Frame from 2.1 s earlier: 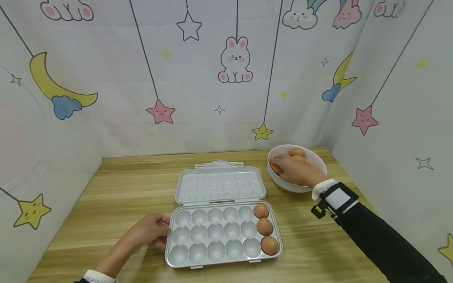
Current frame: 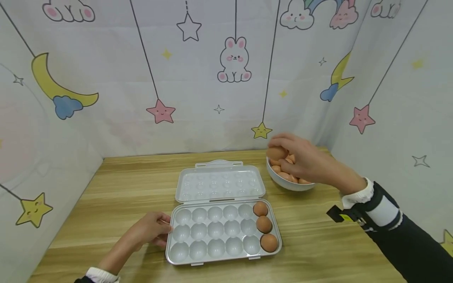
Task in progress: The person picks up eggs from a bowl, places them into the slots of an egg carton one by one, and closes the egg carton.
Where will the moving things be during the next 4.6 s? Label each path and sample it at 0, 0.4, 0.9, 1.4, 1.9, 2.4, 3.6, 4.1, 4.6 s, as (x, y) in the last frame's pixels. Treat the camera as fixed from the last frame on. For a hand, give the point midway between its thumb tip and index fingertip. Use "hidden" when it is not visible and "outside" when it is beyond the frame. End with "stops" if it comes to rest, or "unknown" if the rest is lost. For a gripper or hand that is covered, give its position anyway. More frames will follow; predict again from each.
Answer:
brown egg: (276, 153) (270, 155) (257, 171) (250, 192) (247, 205) (245, 210) stops
right hand: (270, 155) (262, 158) (253, 175) (244, 195) (242, 205) (240, 211) (237, 203) (244, 190) (265, 161)

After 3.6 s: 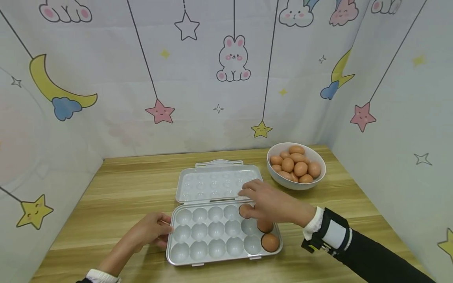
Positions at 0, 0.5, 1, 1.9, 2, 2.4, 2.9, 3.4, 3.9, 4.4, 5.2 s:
brown egg: (297, 158) (297, 158) (297, 158) (297, 158) (297, 158) (297, 158) (297, 157) (296, 158) (296, 157) (299, 152) (295, 132)
right hand: (237, 203) (244, 190) (265, 161) (281, 140) (283, 139) (288, 146) (284, 155) (280, 156) (281, 157) (289, 149) (286, 131)

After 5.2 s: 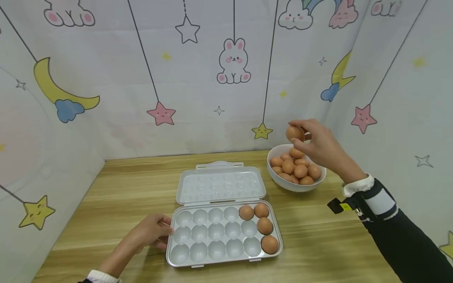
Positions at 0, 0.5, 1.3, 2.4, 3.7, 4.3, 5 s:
brown egg: (294, 134) (281, 148) (256, 202) (249, 227) stops
right hand: (286, 133) (275, 148) (250, 202) (243, 225) (249, 206) (263, 178) (285, 137)

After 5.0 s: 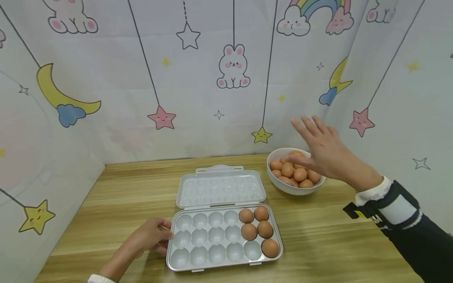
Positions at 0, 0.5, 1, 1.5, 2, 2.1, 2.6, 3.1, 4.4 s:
brown egg: (297, 156) (297, 156) (297, 156) (294, 155) (293, 155) (292, 155) (293, 154) (298, 146) (286, 135)
right hand: (285, 140) (287, 137) (288, 146) (286, 154) (285, 155) (286, 155) (286, 154) (290, 146) (280, 133)

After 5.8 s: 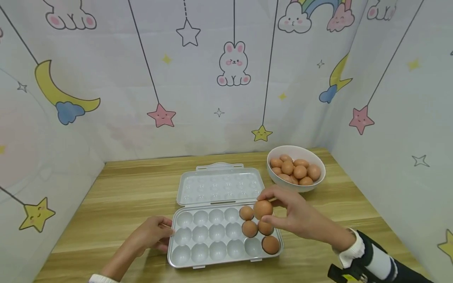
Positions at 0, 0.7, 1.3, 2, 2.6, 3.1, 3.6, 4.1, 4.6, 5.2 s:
brown egg: (263, 210) (254, 241) (253, 245) stops
right hand: (256, 209) (246, 240) (246, 246) (246, 250) (246, 238) (262, 199) (281, 166) (293, 149) (294, 144) (281, 157)

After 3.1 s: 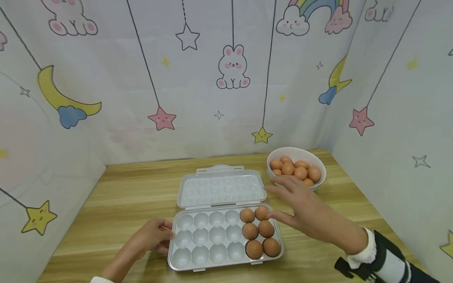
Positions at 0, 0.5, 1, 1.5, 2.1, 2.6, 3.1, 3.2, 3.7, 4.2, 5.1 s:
brown egg: (287, 169) (287, 169) (287, 169) (287, 169) (287, 169) (286, 169) (286, 167) (285, 167) (285, 160) (289, 151) (275, 162)
right hand: (261, 201) (280, 168) (293, 151) (293, 146) (282, 158) (278, 169) (277, 169) (277, 169) (276, 159) (282, 151) (269, 165)

